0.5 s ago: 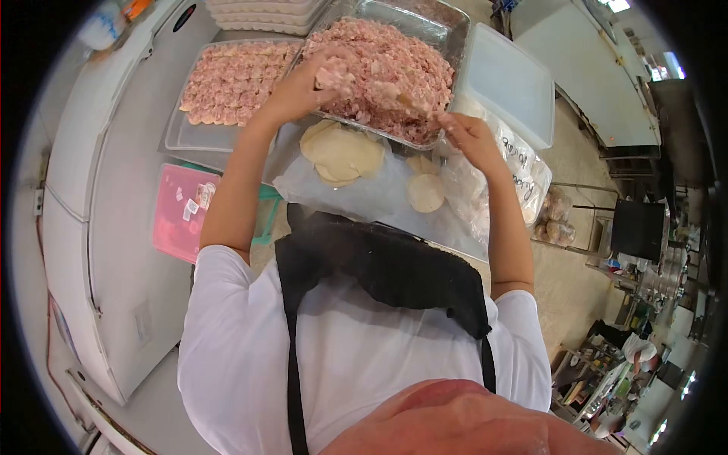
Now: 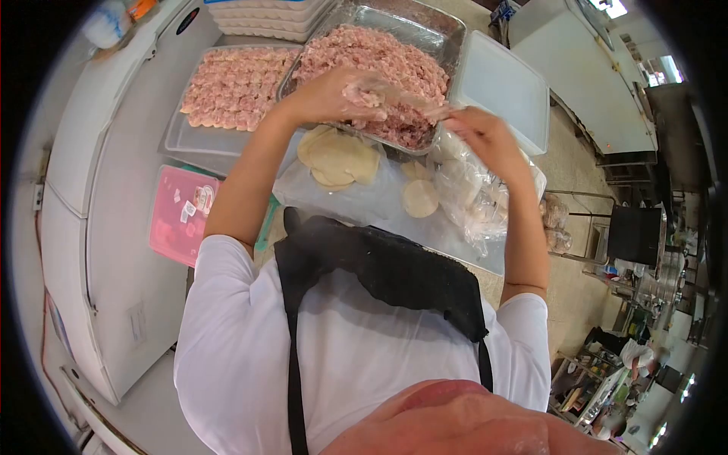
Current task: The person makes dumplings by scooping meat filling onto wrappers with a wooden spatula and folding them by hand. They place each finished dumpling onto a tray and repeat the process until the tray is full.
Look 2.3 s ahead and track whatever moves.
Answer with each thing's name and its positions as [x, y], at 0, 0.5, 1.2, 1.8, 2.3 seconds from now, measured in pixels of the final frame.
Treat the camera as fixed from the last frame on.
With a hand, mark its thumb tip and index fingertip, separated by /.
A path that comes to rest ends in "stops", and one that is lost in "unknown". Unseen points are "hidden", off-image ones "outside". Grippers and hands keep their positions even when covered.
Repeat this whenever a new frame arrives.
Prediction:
meat-filled dumpling: [363, 94] [353, 88] [235, 90] [159, 114] [178, 117]
wooden spatula: [419, 104] [412, 118] [278, 97] [319, 115] [330, 135]
left hand: [376, 118]/[380, 86] [362, 107]/[362, 88] [244, 112]/[250, 78] [161, 125]/[161, 109] [181, 126]/[175, 111]
right hand: [446, 127]/[441, 115] [440, 135]/[443, 128] [306, 106]/[318, 91] [329, 147]/[335, 144] [329, 158]/[336, 149]

